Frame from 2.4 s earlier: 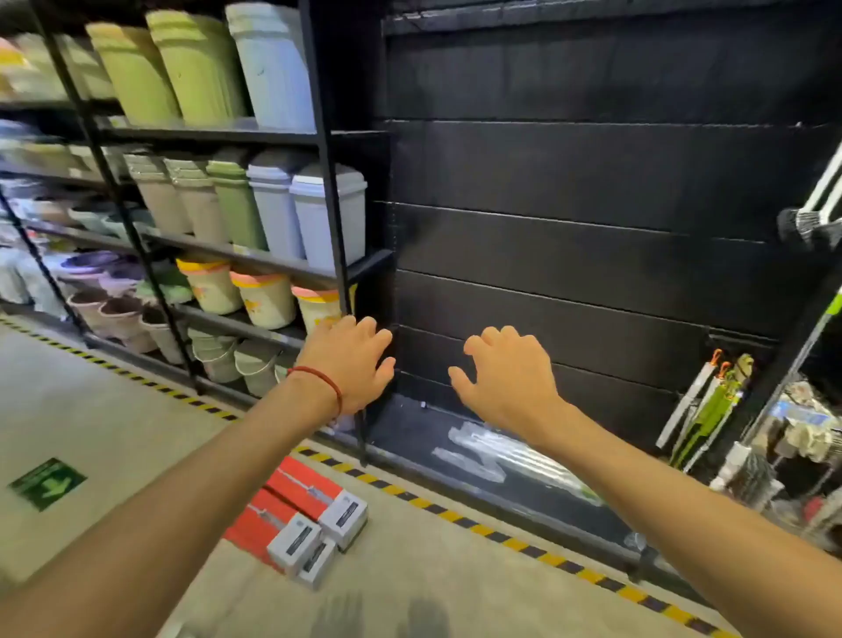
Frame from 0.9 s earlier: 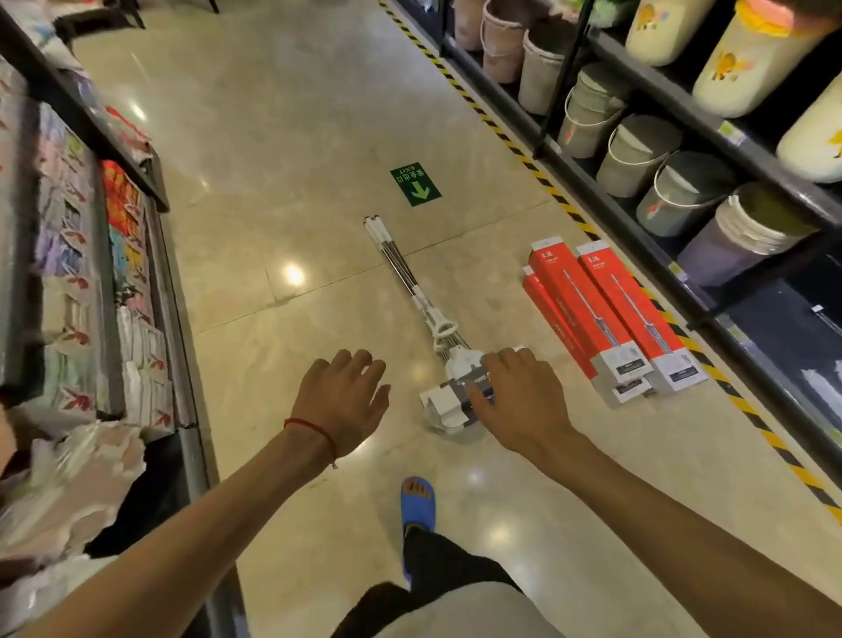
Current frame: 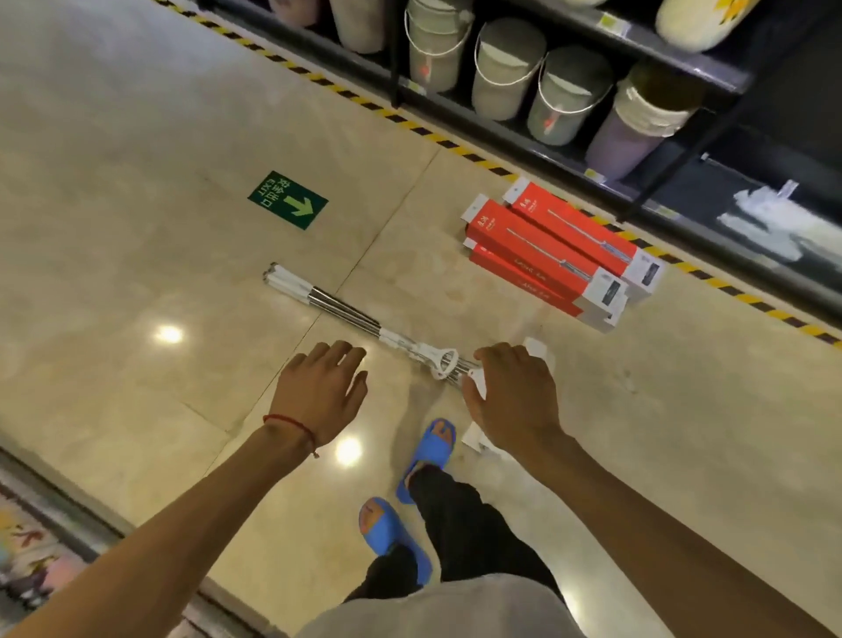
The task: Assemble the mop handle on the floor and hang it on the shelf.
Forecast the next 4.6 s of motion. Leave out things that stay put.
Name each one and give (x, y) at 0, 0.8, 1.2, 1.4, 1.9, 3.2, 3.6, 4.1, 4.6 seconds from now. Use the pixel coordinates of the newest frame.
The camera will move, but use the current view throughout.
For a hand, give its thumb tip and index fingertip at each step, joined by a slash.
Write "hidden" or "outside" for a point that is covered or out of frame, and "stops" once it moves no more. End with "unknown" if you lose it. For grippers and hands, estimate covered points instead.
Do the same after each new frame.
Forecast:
white sponge mop with steel handle: (399, 342) (399, 342) (393, 345) (391, 347) (394, 349) (573, 391) (797, 529) outside outside
left hand: (358, 377)/(351, 367) (374, 309)/(373, 307) (382, 335)/(379, 336) (377, 335)/(372, 337) (382, 315)/(385, 325) (620, 363)/(621, 387) outside outside outside
right hand: (468, 385)/(482, 369) (432, 327)/(438, 324) (416, 348)/(425, 346) (415, 351)/(425, 354) (423, 347)/(432, 353) (587, 451)/(573, 444) outside outside outside

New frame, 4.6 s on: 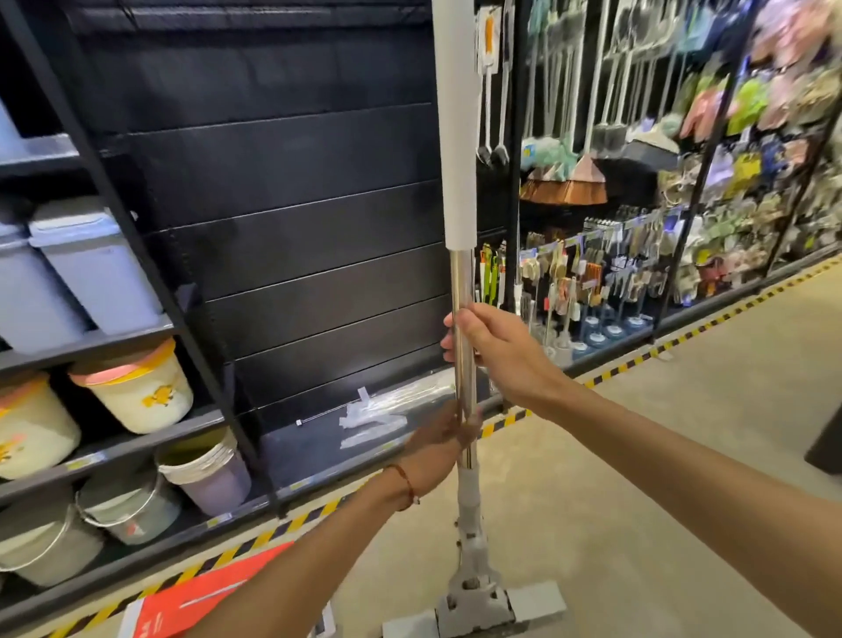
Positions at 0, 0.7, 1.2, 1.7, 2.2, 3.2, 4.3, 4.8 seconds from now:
white sponge mop with steel handle: (467, 428) (537, 230) (497, 161) (478, 131) (464, 124) (446, 135) (420, 133) (418, 135)
left hand: (487, 413)/(485, 412) (530, 209)/(531, 229) (495, 148)/(493, 166) (474, 129)/(475, 148) (462, 129)/(463, 145) (446, 140)/(446, 153) (414, 122)/(414, 126) (411, 124)/(410, 126)
right hand: (463, 309)/(445, 325) (520, 156)/(511, 175) (483, 104)/(481, 100) (464, 90)/(465, 87) (451, 93)/(451, 89) (435, 106)/(433, 99) (410, 83)/(408, 89) (409, 95)/(409, 86)

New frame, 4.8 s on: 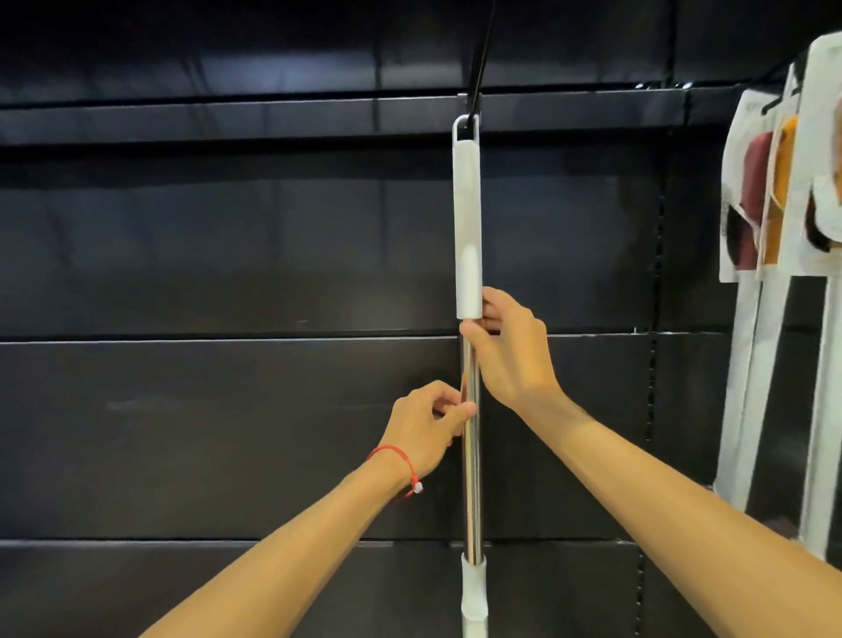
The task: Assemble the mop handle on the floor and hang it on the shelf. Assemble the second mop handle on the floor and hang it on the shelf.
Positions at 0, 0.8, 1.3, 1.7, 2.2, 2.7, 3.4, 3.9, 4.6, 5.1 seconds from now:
white sponge mop with steel handle: (471, 460) outside stops
left hand: (468, 402)/(466, 405) outside unknown
right hand: (469, 320)/(477, 292) outside unknown

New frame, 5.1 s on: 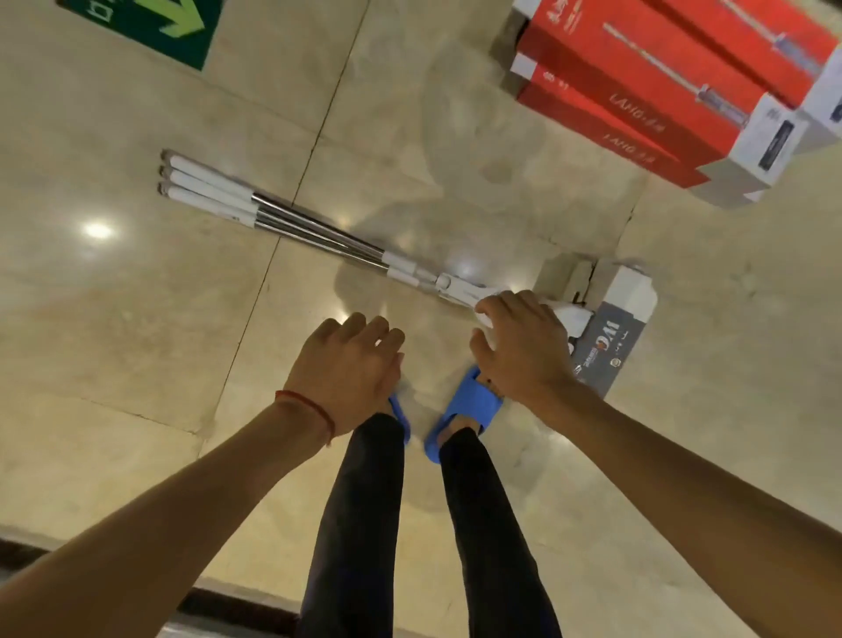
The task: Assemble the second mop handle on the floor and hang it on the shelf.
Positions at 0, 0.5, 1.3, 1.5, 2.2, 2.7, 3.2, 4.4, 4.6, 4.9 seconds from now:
white sponge mop with steel handle: (401, 264) (398, 267) (405, 294) (417, 290) (702, 262) outside hidden hidden hidden hidden
left hand: (388, 353)/(379, 345) (402, 316)/(394, 313) (367, 269)/(382, 276) (380, 259)/(399, 265) outside unknown
right hand: (480, 336)/(486, 320) (441, 297)/(454, 281) (454, 309)/(463, 313) (470, 310)/(479, 322) (732, 378)/(750, 417) outside unknown

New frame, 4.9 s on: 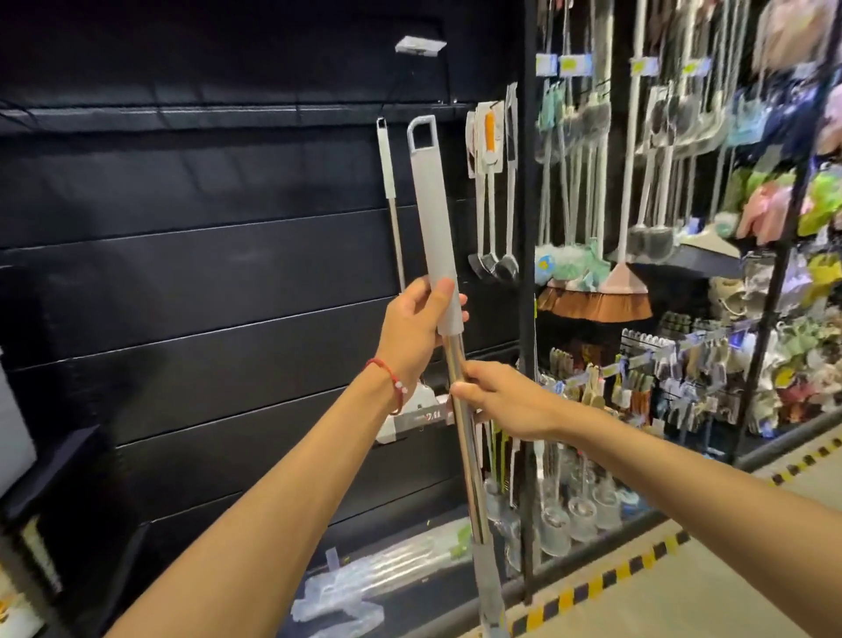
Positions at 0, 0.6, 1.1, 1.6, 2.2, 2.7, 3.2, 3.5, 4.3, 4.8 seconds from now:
white sponge mop with steel handle: (471, 460) (446, 324) (428, 277) (419, 259) (411, 270) (401, 273) (394, 275) (395, 278) (402, 303) (402, 303)
left hand: (446, 280)/(451, 277) (447, 189)/(451, 195) (433, 154)/(438, 162) (425, 136)/(431, 147) (414, 157)/(420, 166) (408, 174)/(399, 171) (398, 190)/(388, 182) (396, 197)/(387, 188) (378, 304)/(376, 297) (380, 456)/(369, 443)
right hand: (450, 383)/(458, 399) (448, 258)/(446, 260) (434, 205)/(435, 218) (427, 189)/(426, 202) (418, 206)/(415, 216) (402, 225)/(400, 216) (395, 232)/(397, 216) (395, 234)/(398, 216) (406, 298)/(404, 295) (414, 421)/(415, 418)

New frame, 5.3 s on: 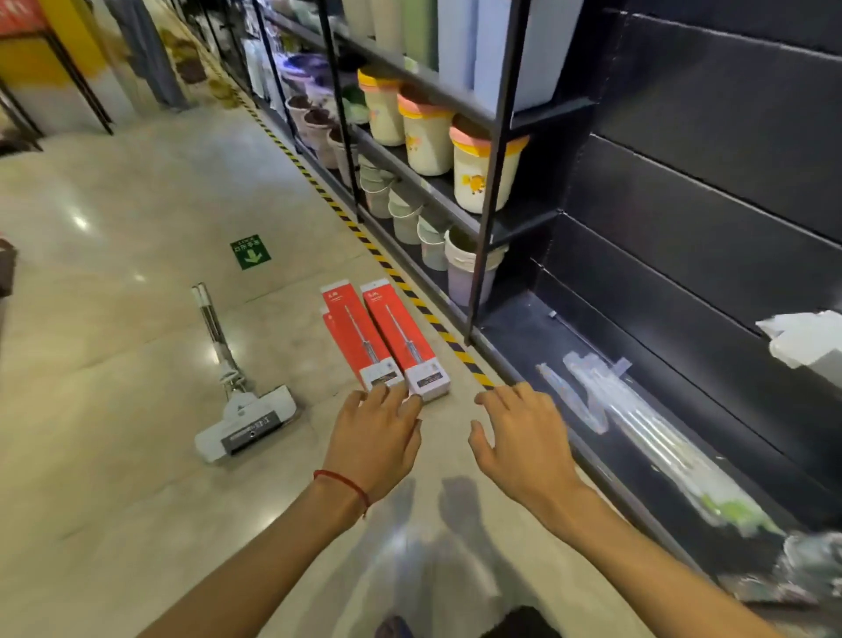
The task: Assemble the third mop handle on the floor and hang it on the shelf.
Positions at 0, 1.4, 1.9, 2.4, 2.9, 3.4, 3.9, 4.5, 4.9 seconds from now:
white sponge mop with steel handle: (224, 358) (224, 358) (224, 358) (224, 358) (224, 358) (224, 358) (219, 362) (205, 343) (195, 324)
left hand: (410, 425)/(406, 411) outside outside (52, 232)/(61, 235) (118, 265)/(126, 266) (176, 332)/(180, 333) (184, 340)/(187, 343) (191, 302)/(191, 306) (188, 277)/(190, 285)
right hand: (479, 426)/(484, 415) (36, 315)/(53, 318) (36, 271)/(54, 274) (87, 249)/(97, 249) (137, 284)/(143, 287) (198, 351)/(208, 352) (210, 369)/(225, 369) (199, 348)/(207, 353) (183, 330)/(182, 333)

